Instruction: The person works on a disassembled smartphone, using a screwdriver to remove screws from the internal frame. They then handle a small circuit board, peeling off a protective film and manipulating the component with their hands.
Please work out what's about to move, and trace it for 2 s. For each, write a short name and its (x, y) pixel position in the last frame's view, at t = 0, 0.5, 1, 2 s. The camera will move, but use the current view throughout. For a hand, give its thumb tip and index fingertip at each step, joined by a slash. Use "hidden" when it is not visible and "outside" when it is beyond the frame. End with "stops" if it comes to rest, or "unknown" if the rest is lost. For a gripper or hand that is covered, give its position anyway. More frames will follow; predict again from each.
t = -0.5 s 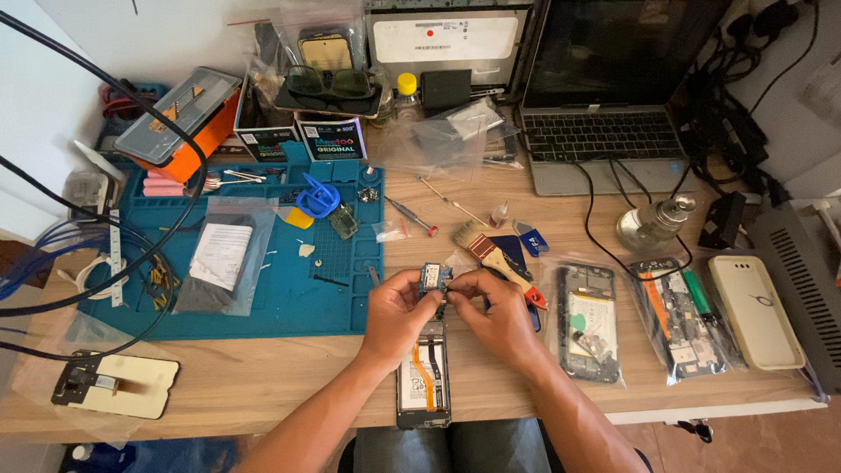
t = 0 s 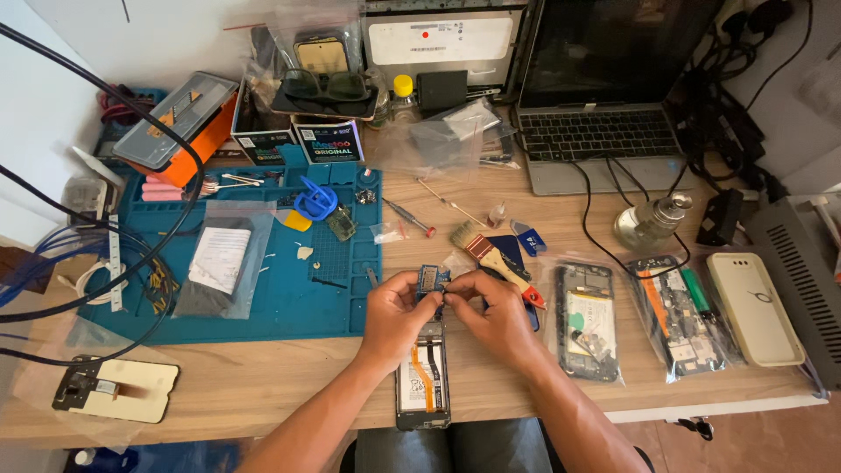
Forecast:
right hand: (450, 298)/(449, 289) (447, 301)/(446, 292) (446, 303)/(448, 292) (454, 291)/(460, 271)

